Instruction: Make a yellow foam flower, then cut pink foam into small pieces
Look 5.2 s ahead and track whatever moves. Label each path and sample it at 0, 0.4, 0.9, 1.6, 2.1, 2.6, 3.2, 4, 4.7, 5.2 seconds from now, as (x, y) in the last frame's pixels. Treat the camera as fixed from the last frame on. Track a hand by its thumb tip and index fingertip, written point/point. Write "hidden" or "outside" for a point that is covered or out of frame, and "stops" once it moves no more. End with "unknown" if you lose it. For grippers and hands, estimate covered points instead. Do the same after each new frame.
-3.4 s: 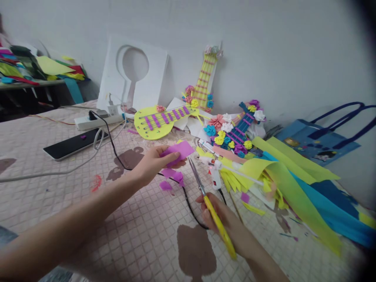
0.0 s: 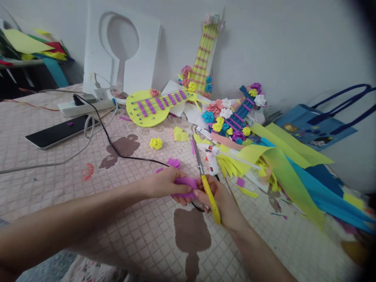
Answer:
pink foam piece: (187, 186) (188, 176) (178, 144) (181, 150) (180, 152) (182, 151) (182, 151) (181, 152) (182, 161) (182, 164)
left hand: (199, 192)/(193, 198) (191, 183)/(187, 191) (181, 150)/(182, 156) (185, 157)/(186, 164) (187, 158)/(187, 165) (187, 158)/(188, 165) (188, 158)/(188, 165) (187, 160)/(187, 164) (188, 167)/(189, 173) (191, 170)/(190, 172)
right hand: (191, 192)/(199, 188) (197, 186)/(199, 184) (192, 194)/(196, 192) (193, 194)/(195, 193) (193, 193)/(195, 195) (192, 197)/(199, 197) (192, 195)/(197, 197) (201, 194)/(194, 195) (196, 193)/(195, 197) (195, 189)/(198, 195)

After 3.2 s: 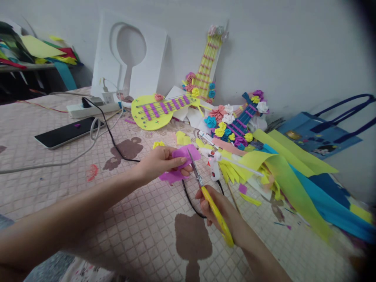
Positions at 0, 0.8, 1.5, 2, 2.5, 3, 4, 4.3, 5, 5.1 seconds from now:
yellow and red handled scissors: (203, 188) (203, 188) (202, 188) (203, 185) (209, 179) (213, 175) (210, 179) (205, 187) (198, 190) (198, 189)
pink foam piece: (185, 155) (184, 157) (185, 165) (185, 168) (192, 188) (196, 185) (179, 170) (174, 151) (180, 149) (180, 150)
left hand: (191, 162)/(191, 169) (191, 164)/(190, 169) (191, 171)/(192, 177) (193, 175)/(193, 177) (201, 186)/(197, 197) (186, 199)/(191, 188) (182, 175)/(182, 172) (178, 149)/(174, 150) (177, 146)/(177, 147) (178, 147)/(178, 148)
right hand: (195, 200)/(198, 202) (203, 200)/(195, 201) (198, 198)/(197, 202) (197, 194)/(200, 200) (197, 194)/(202, 190) (201, 193)/(207, 187) (202, 187)/(204, 188) (209, 197)/(196, 200) (203, 195)/(189, 206) (204, 195)/(190, 205)

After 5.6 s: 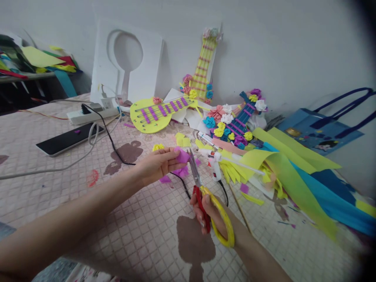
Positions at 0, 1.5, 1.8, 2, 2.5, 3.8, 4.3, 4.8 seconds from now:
yellow and red handled scissors: (200, 188) (207, 180) (209, 178) (210, 177) (207, 180) (213, 180) (216, 179) (214, 182)
pink foam piece: (182, 156) (192, 198) (194, 195) (195, 195) (192, 202) (193, 197) (198, 194) (197, 197)
left hand: (180, 153)/(179, 154) (197, 188)/(195, 184) (193, 204)/(195, 187) (189, 202)/(194, 192) (195, 205)/(196, 208) (190, 195)/(201, 182) (184, 170)/(184, 160) (184, 169)/(182, 165)
right hand: (205, 194)/(192, 204) (196, 196)/(201, 190) (199, 195)/(203, 189) (199, 195)/(203, 188) (198, 197)/(202, 192) (201, 199)/(203, 194) (202, 194)/(206, 188) (201, 200)/(206, 191)

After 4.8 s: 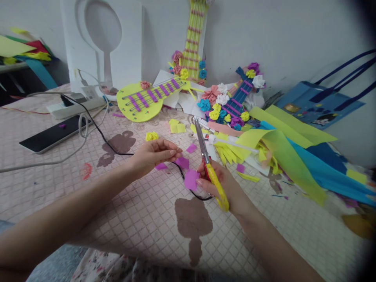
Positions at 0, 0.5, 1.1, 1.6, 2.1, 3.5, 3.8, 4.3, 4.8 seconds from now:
yellow and red handled scissors: (208, 164) (206, 166) (200, 165) (222, 161) (222, 157) (219, 163) (218, 163) (213, 162) (214, 160)
pink foam piece: (192, 180) (190, 182) (175, 179) stops
left hand: (177, 154)/(175, 150) (177, 153)/(176, 150) (185, 165)/(189, 162) (171, 148)/(171, 145) (197, 175)/(196, 164) (119, 109)/(119, 114) (118, 115)/(112, 117) (135, 124)/(137, 115) (174, 176)/(176, 176)
right hand: (195, 182)/(200, 173) (192, 187)/(199, 176) (184, 177)/(196, 169) (203, 170)/(215, 163) (205, 168)/(214, 164) (200, 170)/(208, 167) (200, 171)/(207, 167) stops

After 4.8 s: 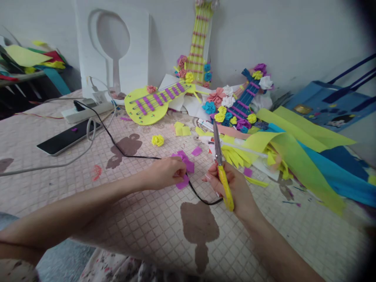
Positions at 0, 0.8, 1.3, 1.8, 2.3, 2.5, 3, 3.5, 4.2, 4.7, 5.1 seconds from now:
yellow and red handled scissors: (220, 164) (227, 162) (229, 161) (222, 161) (217, 168) (225, 164) (223, 164) (219, 163) (219, 164) stops
left hand: (179, 179)/(182, 180) (211, 188)/(205, 186) (185, 155)/(180, 161) (204, 167)/(203, 170) (203, 169)/(203, 170) (201, 168)/(199, 169) (205, 184)/(207, 177) (191, 160)/(188, 168) (187, 154)/(188, 153) (182, 142)/(178, 149) (155, 134)/(149, 127)
right hand: (204, 177)/(211, 172) (210, 174)/(215, 170) (212, 171)/(217, 168) (204, 177)/(211, 168) (200, 180)/(210, 172) (205, 176)/(213, 169) stops

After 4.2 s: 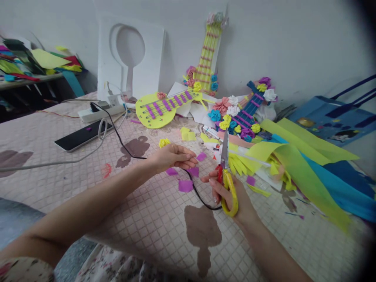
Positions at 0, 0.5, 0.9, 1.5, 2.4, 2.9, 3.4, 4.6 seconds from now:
pink foam piece: (186, 186) (186, 186) (186, 186) (186, 186) (200, 188) (202, 183) (203, 184) (205, 180)
left hand: (194, 159)/(194, 158) (190, 147)/(185, 153) (163, 137)/(158, 131) (189, 182)/(191, 180) (204, 182)/(202, 176) (201, 188)/(202, 176) (193, 185)/(204, 184) (205, 183)/(199, 179)
right hand: (210, 179)/(212, 176) (208, 181)/(211, 178) (209, 181)/(211, 179) (209, 181)/(212, 178) (206, 182)/(212, 178) (203, 185)/(211, 179) stops

